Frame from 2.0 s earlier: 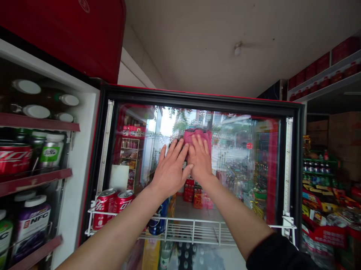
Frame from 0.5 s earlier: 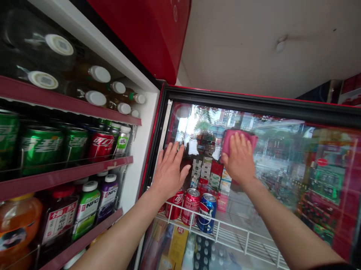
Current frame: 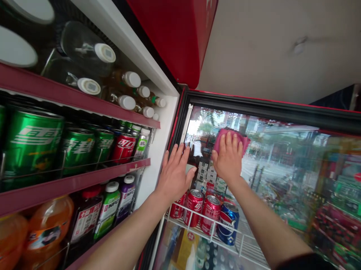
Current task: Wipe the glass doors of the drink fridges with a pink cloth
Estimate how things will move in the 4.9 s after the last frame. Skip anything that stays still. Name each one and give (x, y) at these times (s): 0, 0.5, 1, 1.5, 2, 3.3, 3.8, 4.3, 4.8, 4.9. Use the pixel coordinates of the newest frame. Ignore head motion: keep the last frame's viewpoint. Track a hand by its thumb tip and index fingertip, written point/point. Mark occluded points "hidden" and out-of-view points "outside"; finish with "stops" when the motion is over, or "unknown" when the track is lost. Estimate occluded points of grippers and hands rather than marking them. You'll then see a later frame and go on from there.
pink cloth: (231, 143) (199, 147) (247, 161) (215, 156) (312, 182) (352, 179) outside (288, 165) outside outside
left hand: (192, 168)/(188, 148) (188, 169)/(183, 150) (191, 173)/(187, 154) (215, 177)/(211, 155) (254, 191)/(251, 167) (338, 215)/(331, 186) (335, 212)/(333, 184) (310, 200)/(303, 174) (295, 192)/(286, 165) (288, 188)/(276, 163)
right hand: (214, 151)/(222, 134) (189, 158)/(189, 142) (226, 168)/(237, 151) (204, 167)/(202, 151) (284, 187)/(294, 169) (325, 188)/(343, 169) outside (276, 177)/(280, 158) outside outside

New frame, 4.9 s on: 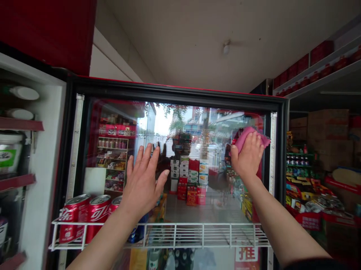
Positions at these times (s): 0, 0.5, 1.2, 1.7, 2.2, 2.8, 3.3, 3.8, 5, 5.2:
pink cloth: (250, 140) (170, 140) (184, 137) (126, 139) (90, 147) (129, 172) (90, 173) (138, 170) (188, 171) (216, 172)
right hand: (232, 146)/(250, 133) (159, 153)/(164, 132) (167, 147)/(181, 129) (110, 150)/(120, 131) (72, 163)/(76, 141) (131, 189)/(109, 179) (82, 195)/(69, 185) (138, 191)/(121, 177) (184, 192)/(177, 173) (209, 189)/(205, 170)

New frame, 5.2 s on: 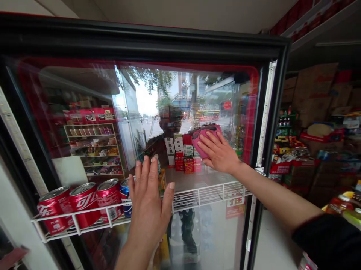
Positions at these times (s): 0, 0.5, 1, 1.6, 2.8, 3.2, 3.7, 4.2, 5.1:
pink cloth: (208, 142) (248, 129) (186, 124) (245, 113) (182, 106) (225, 100) (175, 91) (159, 99) (82, 102)
right hand: (202, 159)/(196, 141) (232, 138)/(246, 120) (176, 144)/(176, 121) (227, 119)/(248, 103) (175, 125)/(174, 100) (213, 118)/(216, 95) (159, 108)/(167, 81) (150, 120)/(147, 92) (73, 125)/(64, 92)

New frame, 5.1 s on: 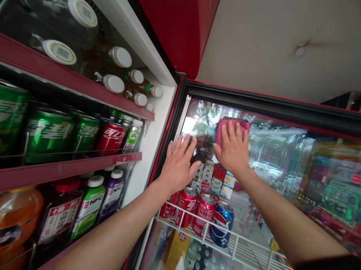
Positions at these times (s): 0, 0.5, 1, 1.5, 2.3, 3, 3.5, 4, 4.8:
pink cloth: (232, 133) (193, 127) (214, 150) (188, 156) (262, 187) (230, 172) (297, 195) (274, 178) (344, 200)
left hand: (198, 161)/(196, 140) (182, 162)/(179, 141) (186, 171)/(182, 150) (187, 176)/(185, 154) (215, 204)/(215, 177) (242, 208)/(246, 182) (277, 220)/(281, 191) (270, 218)/(274, 190) (305, 227)/(312, 200)
right hand: (214, 143)/(223, 124) (181, 138)/(183, 121) (202, 165)/(202, 146) (182, 174)/(173, 158) (258, 205)/(249, 191) (229, 194)/(218, 179) (292, 213)/(284, 193) (260, 194)/(262, 173) (316, 206)/(342, 190)

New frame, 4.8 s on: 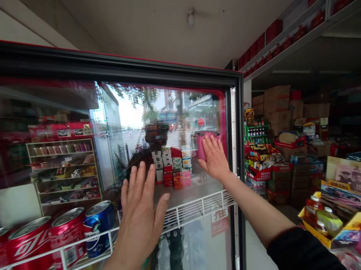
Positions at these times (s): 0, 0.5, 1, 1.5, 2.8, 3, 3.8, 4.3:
pink cloth: (208, 146) (219, 134) (213, 107) (188, 102) (110, 111) (72, 114) (72, 129) outside
left hand: (161, 194)/(154, 167) (178, 185)/(174, 160) (159, 185)/(151, 160) (129, 191)/(114, 166) outside outside outside outside
right hand: (199, 158)/(203, 139) (207, 145)/(216, 127) (200, 117)/(211, 100) (173, 111)/(185, 92) (91, 127)/(104, 99) (48, 137)/(59, 105) (56, 150)/(59, 116) outside

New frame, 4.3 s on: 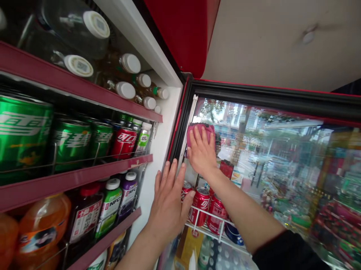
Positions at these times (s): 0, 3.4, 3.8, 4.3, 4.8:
pink cloth: (200, 137) (303, 170) (221, 146) (225, 141) (314, 143)
left hand: (187, 190)/(185, 165) (244, 195)/(234, 166) (217, 188)/(214, 162) (242, 184)/(236, 158) (311, 198)/(318, 171)
right hand: (191, 147)/(193, 130) (219, 169)/(220, 153) (210, 159)/(208, 141) (221, 154)/(213, 138) (294, 159)/(300, 136)

